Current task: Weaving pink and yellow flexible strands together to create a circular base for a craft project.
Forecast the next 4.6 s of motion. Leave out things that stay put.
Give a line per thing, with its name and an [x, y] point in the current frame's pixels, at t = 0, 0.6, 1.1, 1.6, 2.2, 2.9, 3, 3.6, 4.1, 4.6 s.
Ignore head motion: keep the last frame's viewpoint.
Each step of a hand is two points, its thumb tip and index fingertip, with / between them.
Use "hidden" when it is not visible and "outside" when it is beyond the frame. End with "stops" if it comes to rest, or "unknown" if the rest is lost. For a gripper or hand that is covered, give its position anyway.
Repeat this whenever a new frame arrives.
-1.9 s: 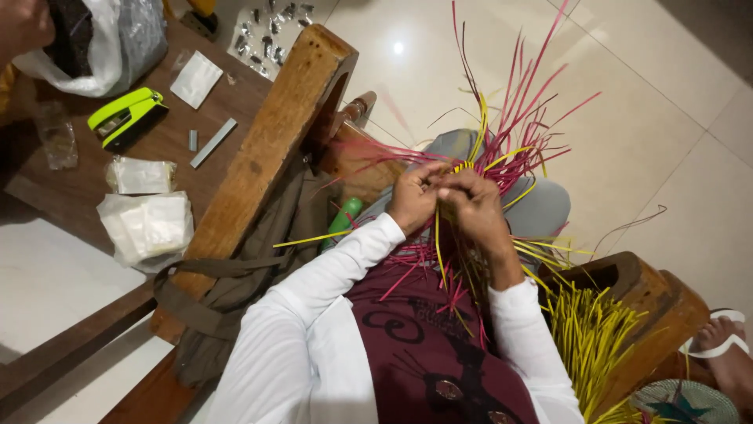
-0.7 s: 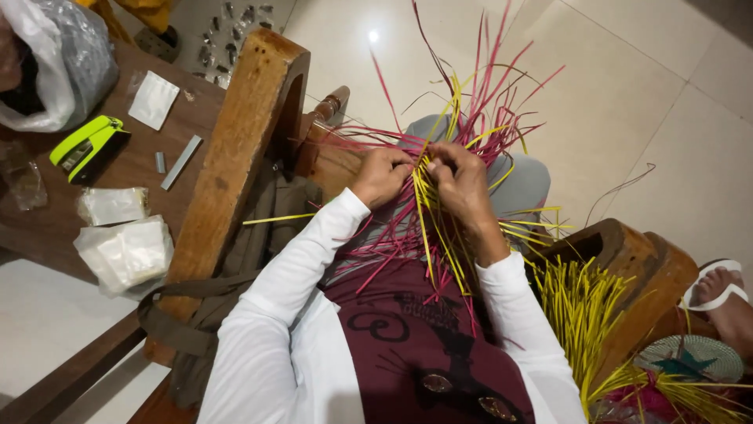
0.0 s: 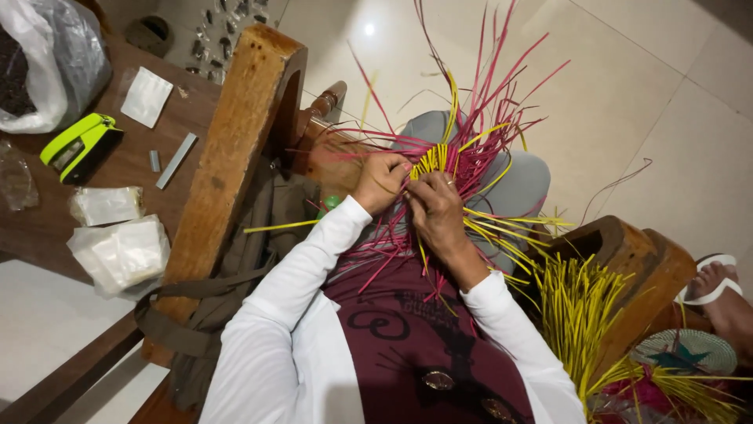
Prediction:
left hand: [407, 162]/[414, 166] [417, 171]/[419, 164] [411, 171]/[415, 170] [413, 176]/[414, 182] [406, 177]/[411, 176] [412, 173]/[413, 167] [412, 174]/[415, 167] [409, 175]/[403, 166] [408, 173]/[403, 164] [409, 176]/[413, 166]
right hand: [407, 193]/[406, 188] [415, 196]/[422, 191] [422, 186]/[421, 187] [427, 196]/[419, 196] [420, 174]/[422, 169] [414, 174]/[411, 170] [415, 174]/[411, 168] [416, 180]/[415, 159] [422, 166]/[416, 161] [411, 172]/[410, 167]

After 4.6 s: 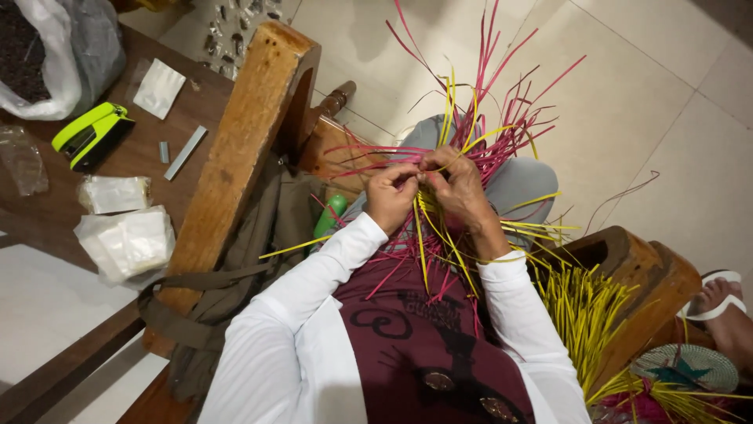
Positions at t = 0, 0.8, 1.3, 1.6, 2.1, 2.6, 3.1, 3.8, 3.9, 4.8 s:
right hand: [420, 173]/[419, 168] [365, 255]/[367, 253] [429, 170]/[429, 161] [422, 191]/[417, 190] [430, 190]/[436, 184] [428, 190]/[436, 185] [464, 190]/[458, 193] [425, 176]/[422, 169] [426, 174]/[421, 169] [389, 219]/[389, 218]

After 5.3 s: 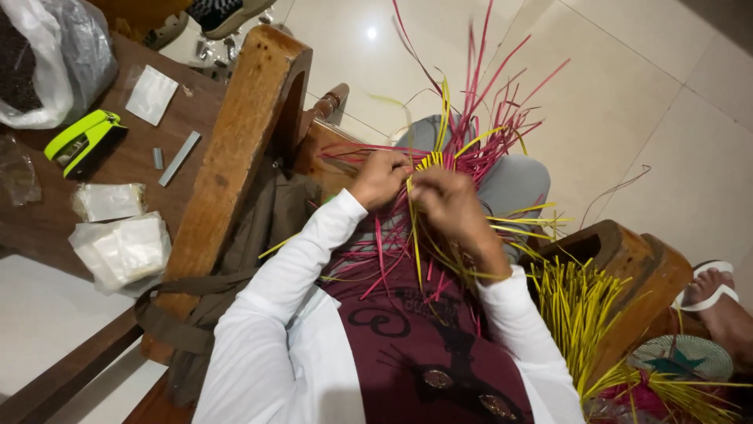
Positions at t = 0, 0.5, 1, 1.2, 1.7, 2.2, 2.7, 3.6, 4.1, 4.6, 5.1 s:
pink and yellow woven strand piece: [431, 174] [430, 178] [445, 179] [448, 180] [476, 192] [455, 188] [461, 193] [446, 186] [445, 188] [455, 189] [444, 191]
left hand: [412, 168]/[414, 172] [405, 170]/[412, 174] [421, 173]/[427, 177] [424, 174]/[431, 177] [446, 185]/[447, 186] [434, 180]/[438, 177] [432, 184]/[442, 174] [423, 167]/[429, 175] [420, 165]/[427, 172] [424, 178]/[429, 177] [427, 174]/[421, 168]
right hand: [412, 191]/[407, 185] [411, 181]/[412, 179] [432, 192]/[437, 186] [435, 192]/[443, 189] [470, 189]/[466, 196] [441, 186]/[444, 179] [444, 182]/[441, 172] [443, 181]/[444, 165] [443, 180]/[438, 175] [463, 147]/[465, 146] [441, 176]/[440, 165]

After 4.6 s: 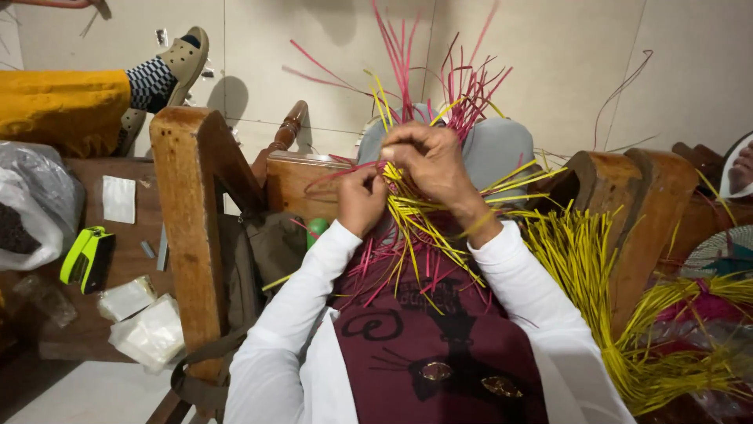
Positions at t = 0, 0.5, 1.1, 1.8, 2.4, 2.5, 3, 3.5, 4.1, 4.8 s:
left hand: [380, 178]/[385, 176] [385, 172]/[377, 168] [384, 162]/[381, 165] [384, 167]/[379, 172] [378, 168]/[386, 174] [380, 168]/[387, 171] [388, 178]/[391, 174] [387, 168]/[387, 165] [390, 162]/[377, 168] [382, 169]/[383, 166]
right hand: [384, 149]/[385, 147] [390, 175]/[383, 165] [371, 183]/[373, 182] [383, 164]/[377, 153] [390, 187]/[381, 184] [391, 187]/[391, 176] [384, 159]/[385, 164] [391, 167]/[388, 163] [386, 171]/[380, 166] [382, 177]/[383, 171]

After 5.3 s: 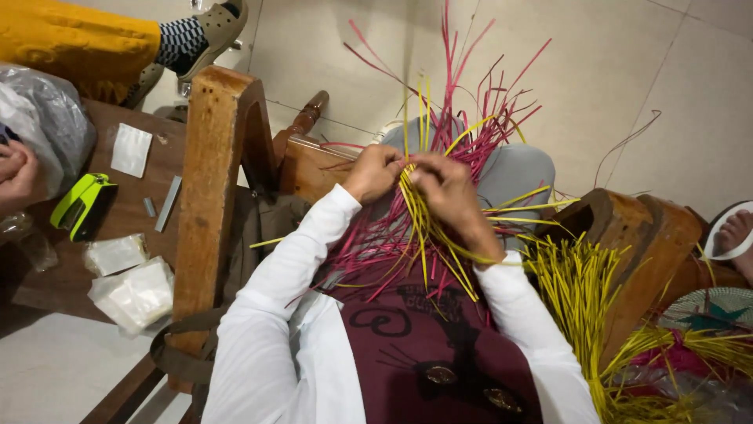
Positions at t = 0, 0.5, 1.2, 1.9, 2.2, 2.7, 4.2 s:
right hand: [412, 175]/[407, 162] [420, 166]/[412, 152] [426, 133]/[435, 153] [416, 178]/[410, 176] [415, 168]/[413, 156] [412, 173]/[407, 167] [416, 173]/[413, 171]

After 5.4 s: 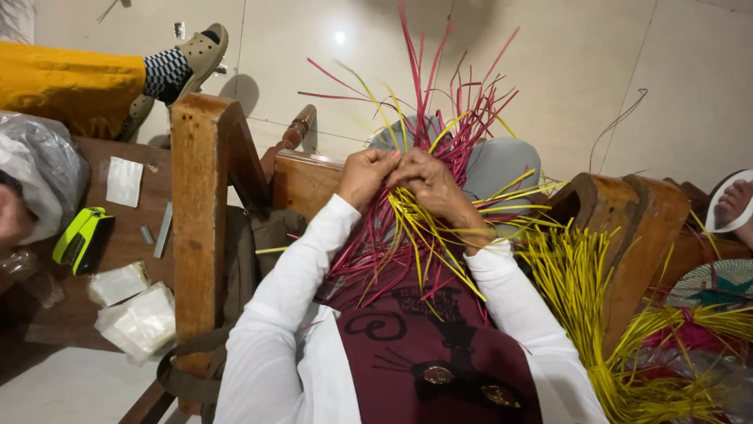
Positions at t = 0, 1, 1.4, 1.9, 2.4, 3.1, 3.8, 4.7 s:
left hand: [396, 150]/[395, 156] [393, 171]/[403, 171] [403, 178]/[401, 177] [385, 177]/[389, 180] [382, 178]/[384, 177] [384, 174]/[388, 177] [399, 165]/[395, 167] [373, 158]/[372, 169]
right hand: [398, 181]/[388, 183] [402, 178]/[396, 172] [406, 152]/[400, 148] [390, 168]/[393, 164] [397, 180]/[395, 179] [402, 181]/[402, 186] [400, 192]/[402, 191] [416, 231]/[424, 177]

